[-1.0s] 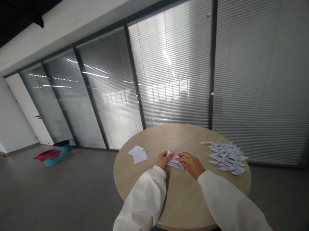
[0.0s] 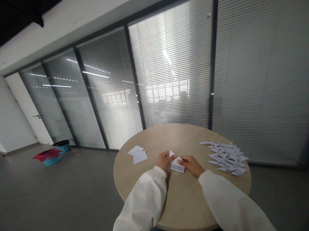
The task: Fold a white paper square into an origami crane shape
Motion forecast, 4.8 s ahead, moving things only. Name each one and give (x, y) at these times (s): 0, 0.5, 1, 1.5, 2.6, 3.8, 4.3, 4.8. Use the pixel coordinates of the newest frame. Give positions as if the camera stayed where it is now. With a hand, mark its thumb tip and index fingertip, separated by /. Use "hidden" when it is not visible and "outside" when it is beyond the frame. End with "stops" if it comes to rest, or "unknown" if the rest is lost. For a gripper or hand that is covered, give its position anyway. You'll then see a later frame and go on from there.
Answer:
left hand: (178, 155)/(175, 157) (176, 154)/(175, 157) (176, 153)/(176, 156) (173, 152)/(175, 155) (176, 154)/(175, 157) (172, 151)/(173, 155) (172, 151)/(174, 156) (175, 153)/(176, 156)
right hand: (178, 162)/(179, 165) (178, 162)/(179, 165) (178, 162)/(180, 165) (179, 162)/(181, 166) (178, 163)/(180, 166) (181, 157)/(181, 161) stops

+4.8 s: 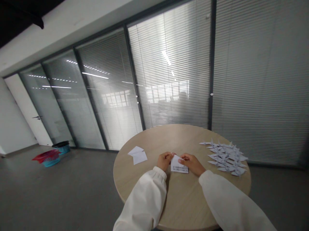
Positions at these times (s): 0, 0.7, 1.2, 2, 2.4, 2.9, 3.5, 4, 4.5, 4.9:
left hand: (175, 154)/(176, 157) (176, 154)/(175, 157) (175, 155)/(173, 154) (178, 159)/(174, 156) stops

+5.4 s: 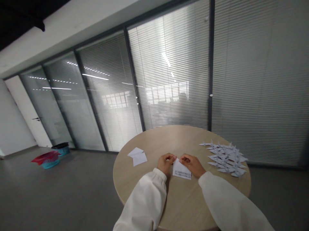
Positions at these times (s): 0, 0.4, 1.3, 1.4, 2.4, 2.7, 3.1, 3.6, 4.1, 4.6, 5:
folded white paper with printed text: (181, 169) (184, 171) (182, 169) (181, 168) (180, 166) (180, 167) (181, 168) (176, 159) (174, 157) (177, 158) (178, 159)
right hand: (180, 160)/(180, 162) (180, 160)/(181, 163) (180, 161)/(180, 163) (181, 160)/(180, 162) (183, 158)/(183, 160) (182, 157)/(181, 159) (183, 157)/(182, 160) (184, 157)/(179, 152) (180, 164)/(176, 162) (180, 160)/(180, 161) (181, 160)/(182, 160)

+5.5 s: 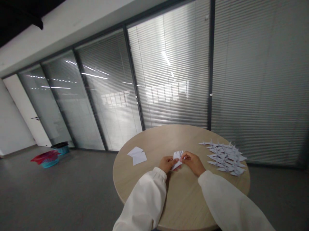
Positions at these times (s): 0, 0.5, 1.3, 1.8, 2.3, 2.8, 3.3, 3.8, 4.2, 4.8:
left hand: (178, 159)/(180, 163) (180, 160)/(180, 163) (181, 162)/(181, 165) (182, 163)/(182, 165) (179, 160)/(177, 159) (176, 156)/(173, 151) (176, 157)/(174, 152) (177, 157)/(174, 154) (176, 156)/(175, 154) (174, 153)/(174, 153)
right hand: (181, 160)/(182, 159) (181, 160)/(184, 153) (181, 159)/(181, 157) (180, 160)/(179, 159) (182, 156)/(182, 158) (181, 159)/(181, 161) (180, 160)/(180, 160) (180, 162)/(179, 162) (180, 163)/(181, 165) (179, 163)/(182, 166)

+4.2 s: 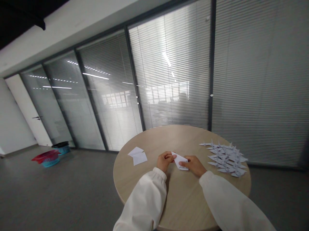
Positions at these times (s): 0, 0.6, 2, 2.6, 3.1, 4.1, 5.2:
left hand: (177, 156)/(175, 155) (174, 154)/(174, 154) (172, 151)/(173, 154) (175, 154)/(175, 157) (176, 155)/(175, 159) (178, 158)/(177, 161) (178, 158)/(176, 164)

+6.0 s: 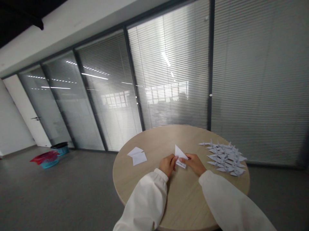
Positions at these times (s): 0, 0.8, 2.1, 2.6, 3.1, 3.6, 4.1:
folded white paper with printed text: (181, 157) (180, 157) (180, 159) (180, 163) (180, 167) (180, 171) (180, 173)

